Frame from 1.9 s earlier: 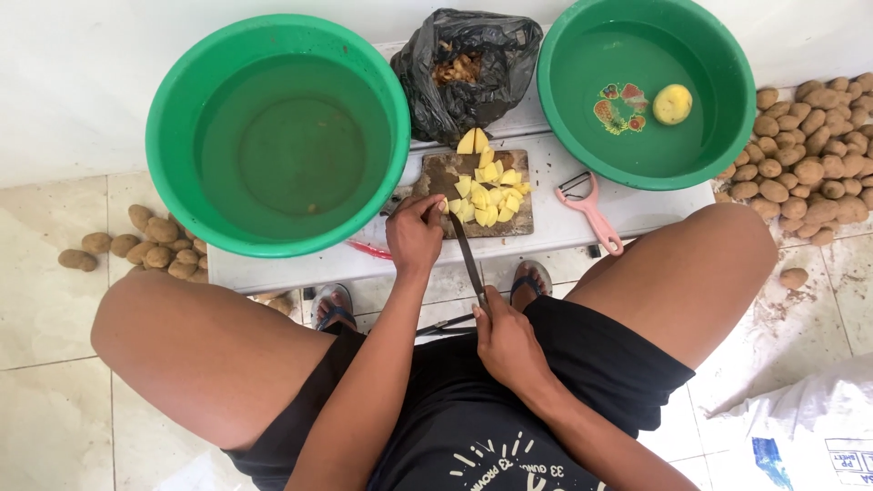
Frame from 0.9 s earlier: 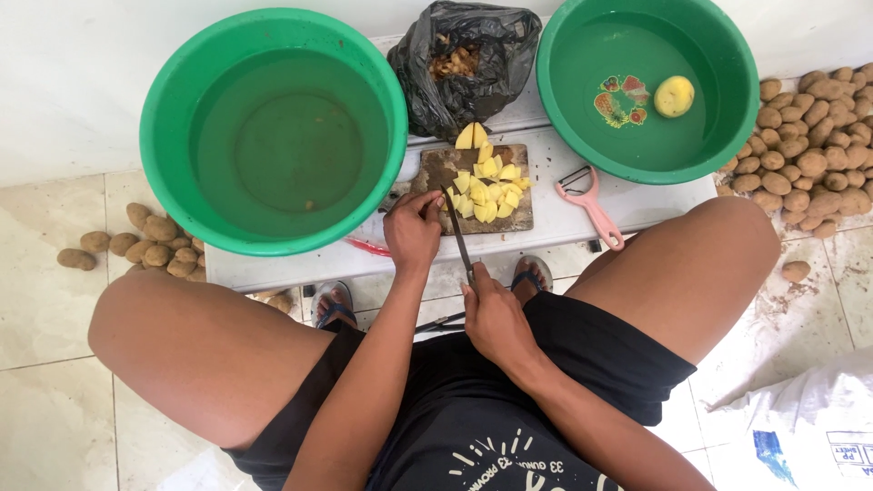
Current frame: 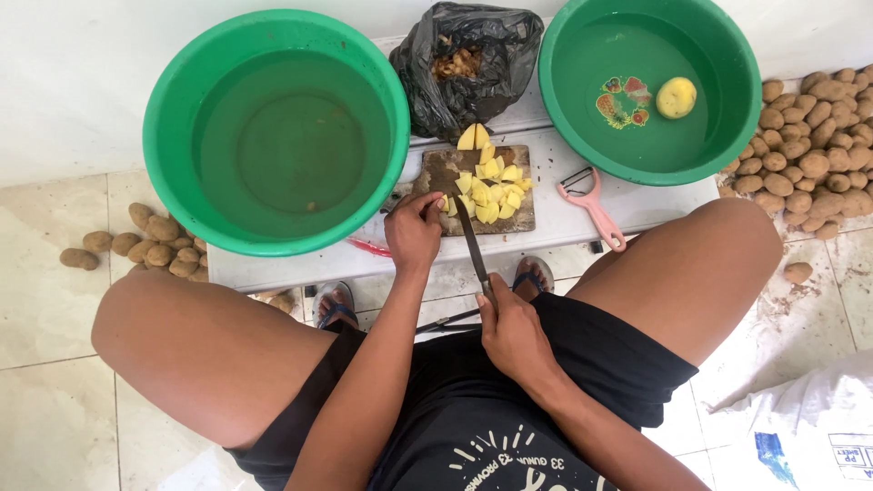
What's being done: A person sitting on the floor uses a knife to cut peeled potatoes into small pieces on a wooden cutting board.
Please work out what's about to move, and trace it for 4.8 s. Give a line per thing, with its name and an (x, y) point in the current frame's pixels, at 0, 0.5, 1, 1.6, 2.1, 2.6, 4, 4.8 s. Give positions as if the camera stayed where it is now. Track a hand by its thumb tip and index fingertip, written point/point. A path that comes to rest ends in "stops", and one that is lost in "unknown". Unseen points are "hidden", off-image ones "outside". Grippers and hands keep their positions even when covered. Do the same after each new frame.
kitchen knife: (476, 255) (467, 247) (461, 252) (480, 258) (474, 252) (465, 245) (460, 241) (469, 248)
right hand: (481, 296)/(492, 274) (474, 290)/(485, 268) (463, 290)/(475, 268) (486, 300)/(494, 278) (481, 293)/(491, 271) (471, 289)/(481, 266) (465, 283)/(476, 262) (474, 291)/(485, 268)

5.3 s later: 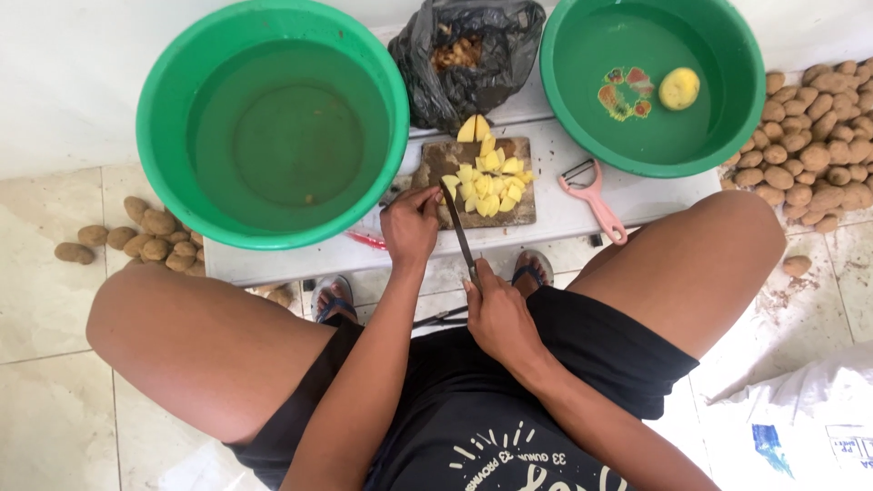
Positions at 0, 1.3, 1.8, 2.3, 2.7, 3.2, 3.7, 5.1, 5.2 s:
kitchen knife: (462, 239) (464, 246) (459, 237) (470, 249) (464, 245) (459, 239) (469, 259) (461, 246) (465, 252)
right hand: (469, 283)/(479, 260) (471, 290)/(482, 267) (463, 277)/(473, 254) (476, 297)/(485, 275) (467, 288)/(480, 265) (466, 285)/(477, 261) (476, 301)/(486, 279) (468, 286)/(476, 264) (473, 293)/(482, 271)

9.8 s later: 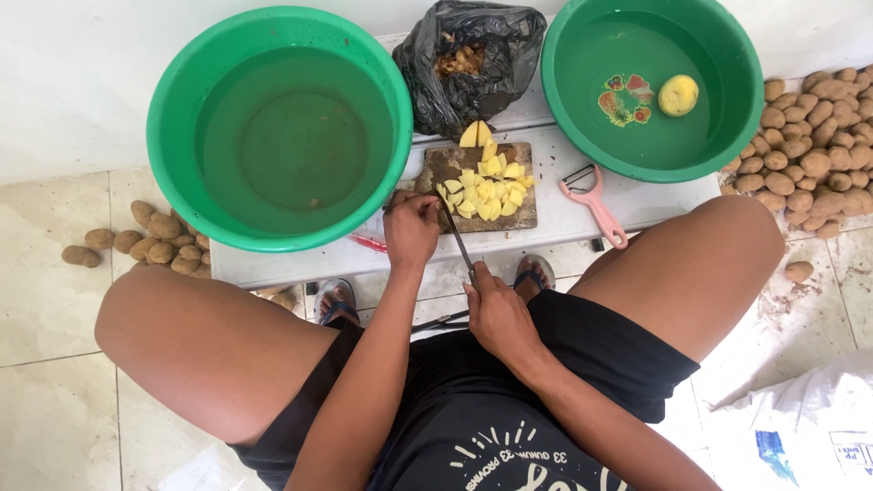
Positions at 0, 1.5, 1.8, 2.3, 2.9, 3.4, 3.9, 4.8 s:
kitchen knife: (460, 243) (469, 259) (466, 254) (463, 251) (471, 260) (465, 253) (468, 256) (464, 247)
right hand: (467, 287)/(478, 265) (477, 304)/(486, 281) (474, 297)/(483, 274) (472, 294)/(481, 271) (482, 304)/(490, 281) (474, 294)/(482, 271) (477, 300)/(486, 275) (473, 290)/(482, 266)

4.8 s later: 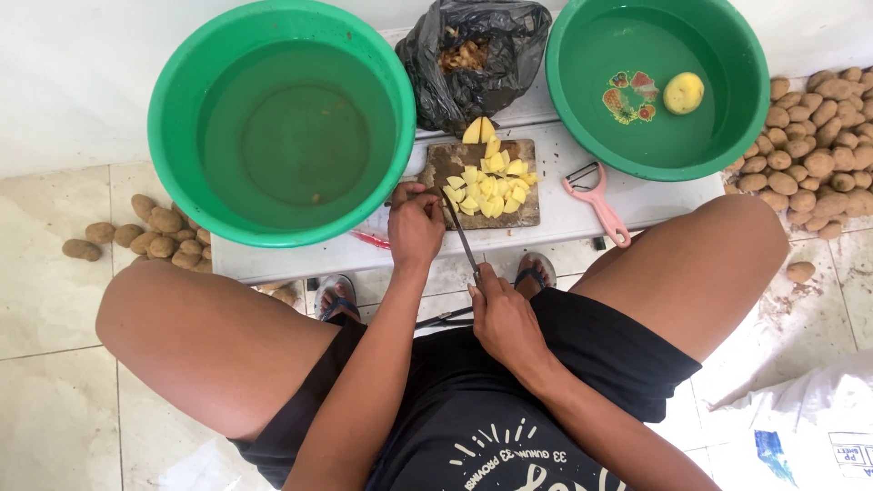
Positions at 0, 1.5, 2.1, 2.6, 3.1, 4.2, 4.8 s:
kitchen knife: (465, 244) (464, 242) (463, 245) (467, 250) (462, 243) (499, 239) (569, 237)
left hand: (438, 208)/(439, 204) (439, 207)/(439, 203) (439, 207)/(438, 204) (438, 206)/(439, 204) (438, 207)/(439, 205) (485, 212)/(450, 181) (455, 197)/(442, 172)
right hand: (474, 287)/(483, 264) (471, 284)/(480, 261) (471, 287)/(481, 264) (476, 292)/(485, 268) (472, 286)/(480, 262) (516, 292)/(513, 254) (572, 289)/(586, 271)

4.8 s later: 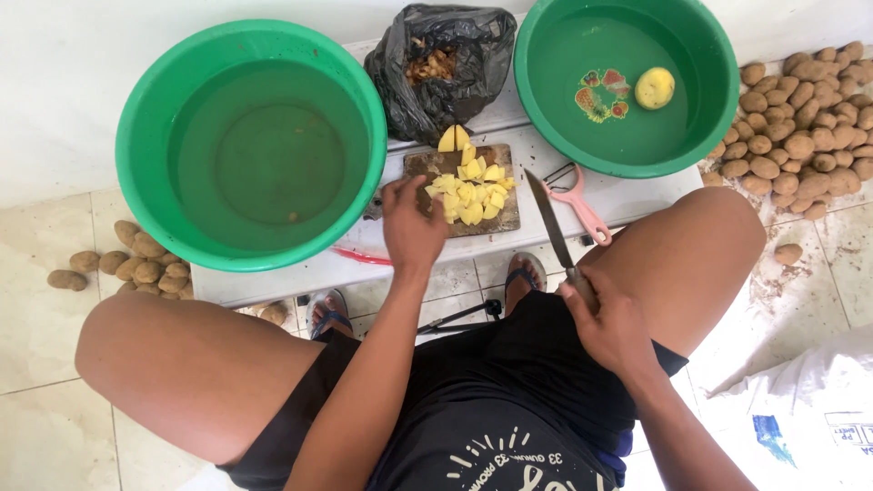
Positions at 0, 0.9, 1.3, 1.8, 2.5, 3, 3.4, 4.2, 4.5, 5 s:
kitchen knife: (557, 236) (475, 230) (473, 248) (471, 238) (456, 226) (455, 229) (446, 224) stops
peeled potato wedge: (468, 154) (468, 154) (477, 150) (459, 162) (424, 204) (429, 198) stops
left hand: (440, 203)/(426, 179) (426, 208)/(423, 192) (484, 155)/(480, 137) (456, 173)/(457, 161) (428, 212)/(421, 197) (431, 204)/(431, 189) stops
right hand: (562, 289)/(576, 269) (488, 273)/(487, 248) (480, 277)/(480, 253) (484, 276)/(483, 252) (466, 273)/(474, 248) (463, 268)/(469, 268) (456, 258)/(464, 261) (452, 268)/(469, 282) (448, 262)/(463, 277) (453, 254)/(464, 269)

